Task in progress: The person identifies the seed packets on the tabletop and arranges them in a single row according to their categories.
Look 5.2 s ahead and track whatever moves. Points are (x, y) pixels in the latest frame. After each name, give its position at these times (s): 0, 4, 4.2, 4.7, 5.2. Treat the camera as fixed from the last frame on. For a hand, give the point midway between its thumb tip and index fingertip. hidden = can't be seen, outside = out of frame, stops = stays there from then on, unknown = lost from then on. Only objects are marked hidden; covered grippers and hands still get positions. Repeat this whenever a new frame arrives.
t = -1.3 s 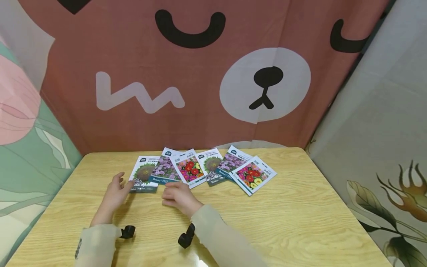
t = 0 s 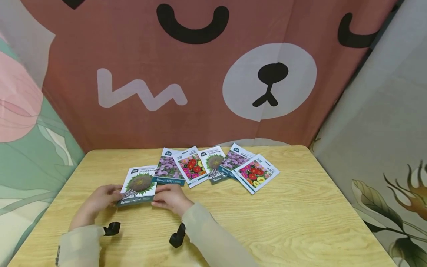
sunflower seed packet: (139, 185) (122, 215) stops
left hand: (124, 191) (108, 194) (119, 185) (171, 170) (195, 167)
right hand: (154, 196) (156, 214) (170, 202) (210, 177) (221, 175)

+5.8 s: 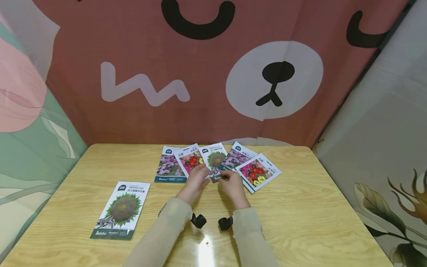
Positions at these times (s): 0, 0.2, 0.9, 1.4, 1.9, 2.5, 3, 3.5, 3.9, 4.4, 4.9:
sunflower seed packet: (216, 161) (215, 161) (213, 160) (205, 159) (200, 168) (194, 187) (179, 201) (167, 210) (159, 211) stops
left hand: (209, 168) (208, 167) (209, 168) (198, 168) (187, 174) (177, 188) (164, 198) (152, 204) (145, 205) stops
right hand: (221, 176) (222, 177) (222, 175) (220, 174) (217, 172) (212, 177) (197, 188) (186, 197) (179, 201) stops

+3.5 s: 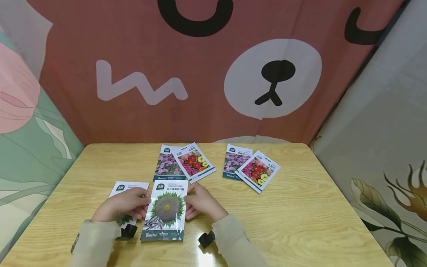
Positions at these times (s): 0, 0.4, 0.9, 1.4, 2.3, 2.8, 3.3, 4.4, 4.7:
sunflower seed packet: (167, 209) (159, 211) (157, 212) stops
left hand: (152, 203) (144, 205) (141, 204) (142, 204) (143, 201) (152, 185) (157, 168) (151, 165) (148, 166)
right hand: (186, 196) (178, 200) (175, 201) (176, 201) (177, 201) (180, 196) (187, 183) (185, 179) (184, 178)

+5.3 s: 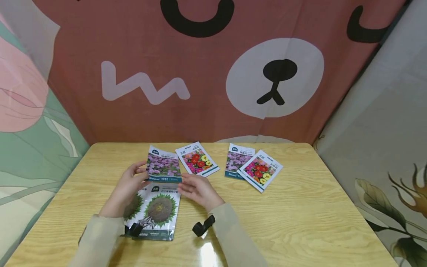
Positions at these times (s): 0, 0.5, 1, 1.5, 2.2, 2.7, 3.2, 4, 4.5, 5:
purple flower seed packet: (163, 165) (176, 171) (187, 181) (189, 195) (190, 200) (190, 199) (190, 201) (190, 202) (188, 203) (188, 199)
left hand: (148, 167) (158, 178) (169, 182) (175, 191) (176, 197) (176, 194) (177, 197) (177, 196) (179, 194) (192, 187)
right hand: (184, 177) (196, 172) (207, 179) (209, 191) (208, 196) (208, 195) (209, 195) (209, 194) (210, 192) (220, 182)

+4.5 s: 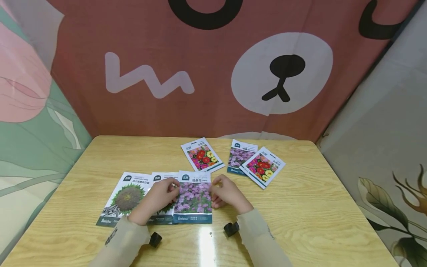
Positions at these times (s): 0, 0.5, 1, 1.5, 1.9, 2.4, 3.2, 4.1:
left hand: (182, 189) (195, 182) (215, 170) (222, 171) (228, 172) (229, 171) (232, 173) unknown
right hand: (212, 187) (222, 177) (244, 160) (257, 150) (258, 145) (254, 144) (253, 139) unknown

